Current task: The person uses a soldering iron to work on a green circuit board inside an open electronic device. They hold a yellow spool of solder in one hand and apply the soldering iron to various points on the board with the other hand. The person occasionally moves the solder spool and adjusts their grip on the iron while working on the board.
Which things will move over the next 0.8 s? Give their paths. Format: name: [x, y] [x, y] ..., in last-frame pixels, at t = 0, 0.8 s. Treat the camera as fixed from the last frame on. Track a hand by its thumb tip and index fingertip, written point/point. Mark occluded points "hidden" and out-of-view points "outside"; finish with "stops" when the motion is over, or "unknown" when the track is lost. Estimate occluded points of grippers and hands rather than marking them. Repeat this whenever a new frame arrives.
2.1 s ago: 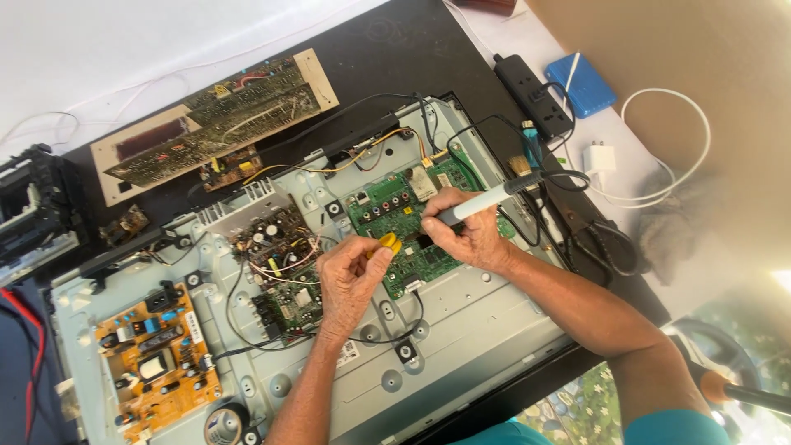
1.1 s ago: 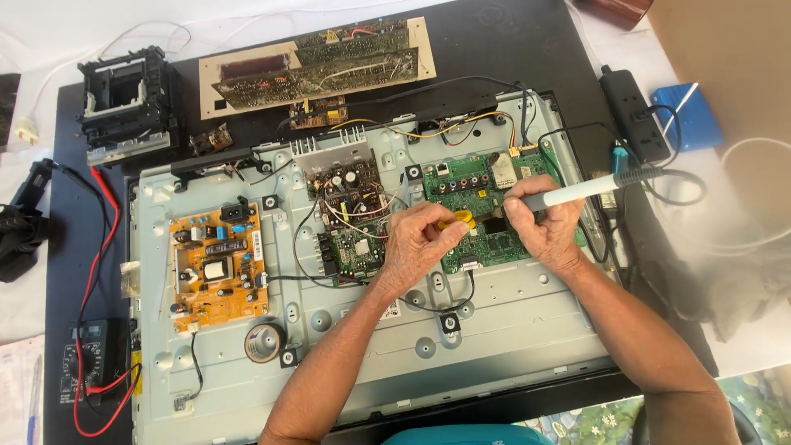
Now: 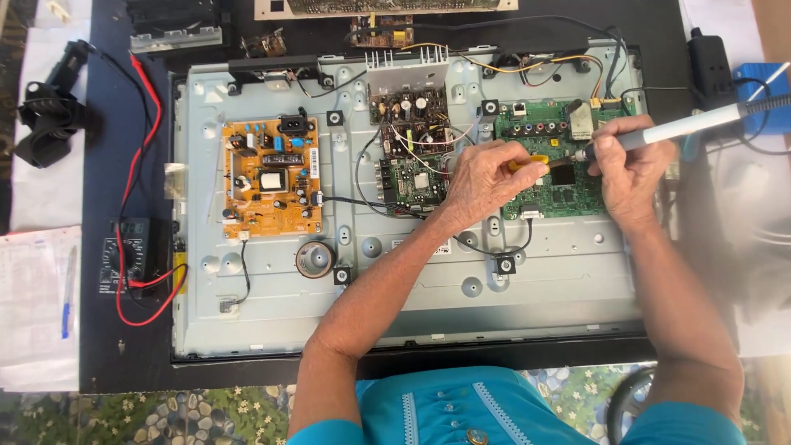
white and grey soldering iron: [664, 131] [674, 150]
yellow solder spool: [531, 164] [530, 137]
left hand: [542, 168]/[531, 172] [524, 141]/[526, 144]
right hand: [604, 132]/[598, 136] [607, 148]/[606, 141]

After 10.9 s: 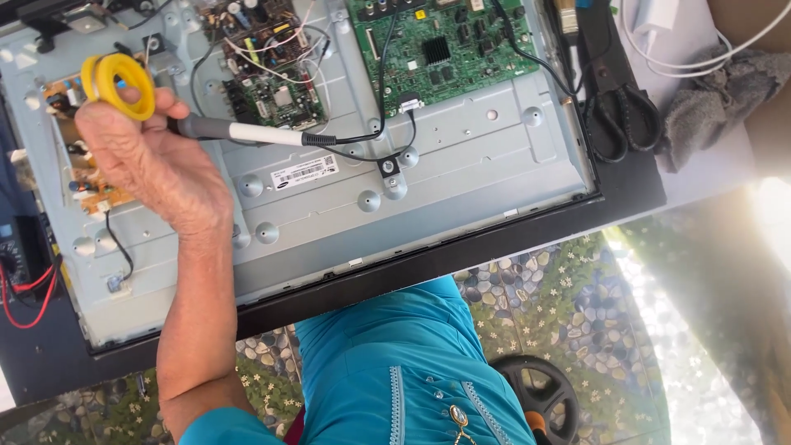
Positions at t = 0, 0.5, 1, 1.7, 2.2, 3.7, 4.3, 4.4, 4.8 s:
white and grey soldering iron: [243, 132] [235, 131] [224, 117] [234, 80] [247, 67] [346, 0] [327, 49] [330, 42] [351, 32]
yellow solder spool: [120, 87] [110, 86] [89, 67] [73, 17] [92, 9] [196, 78] [203, 59] [200, 60] [202, 81]
left hand: [103, 116]/[131, 111] [92, 112]/[122, 109] [70, 98]/[86, 82] [48, 64]/[79, 45] [63, 47]/[99, 33] [179, 79]/[198, 97] [190, 54]/[203, 77] [186, 55]/[200, 80] [189, 74]/[202, 95]

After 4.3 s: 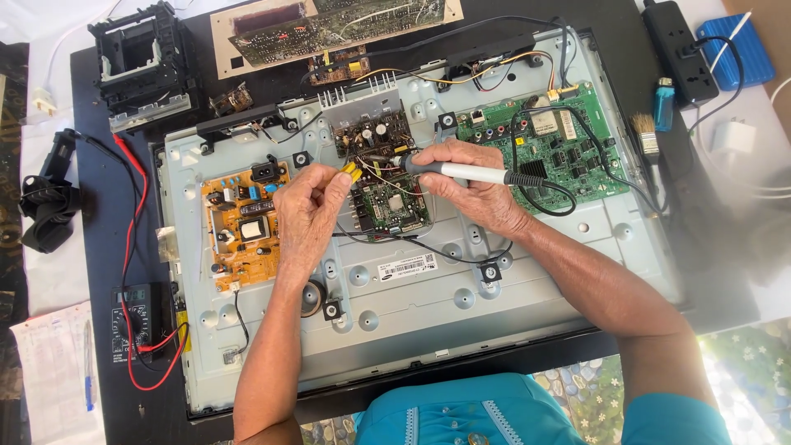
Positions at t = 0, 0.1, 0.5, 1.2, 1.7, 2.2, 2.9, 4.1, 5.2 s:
white and grey soldering iron: [455, 171] [458, 166] [473, 156] [479, 153] [469, 163] [465, 167] [484, 145] [472, 156] [471, 160]
yellow solder spool: [351, 173] [350, 174] [351, 191] [383, 209] [383, 203] [384, 207] [357, 188] [399, 201] [403, 204]
left hand: [345, 170]/[346, 185] [342, 172]/[345, 188] [345, 188]/[347, 201] [386, 205]/[381, 215] [382, 202]/[378, 214] [383, 207]/[378, 218] [350, 187]/[354, 196] [402, 205]/[396, 209] [408, 212]/[401, 214]
right hand: [420, 173]/[420, 156] [424, 171]/[423, 156] [438, 154]/[436, 135] [448, 156]/[439, 157] [437, 167]/[432, 168] [431, 173]/[425, 173] [456, 144]/[445, 145] [440, 162]/[434, 161] [440, 168]/[435, 168]

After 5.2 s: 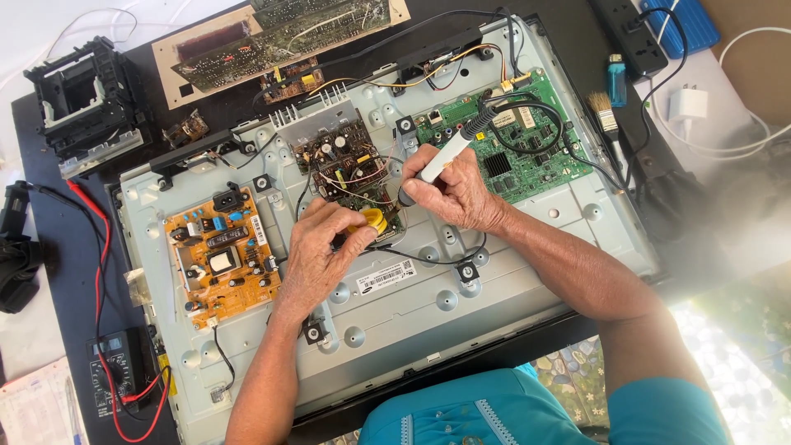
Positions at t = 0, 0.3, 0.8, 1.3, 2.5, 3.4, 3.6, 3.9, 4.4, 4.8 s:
white and grey soldering iron: [434, 168] [434, 167] [431, 168] [426, 164] [501, 101] [538, 95] [527, 101] stops
yellow solder spool: [372, 221] [380, 226] [373, 224] [375, 224] [392, 253] [454, 192] [456, 192] [451, 187] stops
left hand: [378, 229]/[372, 231] [386, 234]/[375, 233] [382, 233]/[370, 233] [381, 233]/[371, 231] [393, 271]/[389, 257] [450, 196]/[452, 200] [454, 196]/[455, 201] [449, 190]/[449, 196] stops
right hand: [404, 180]/[400, 180] [402, 180]/[399, 180] [400, 182]/[396, 182] [396, 180]/[394, 176] [479, 103]/[459, 121] [508, 98]/[494, 114] [494, 107]/[485, 122] [496, 106]/[489, 121] stops

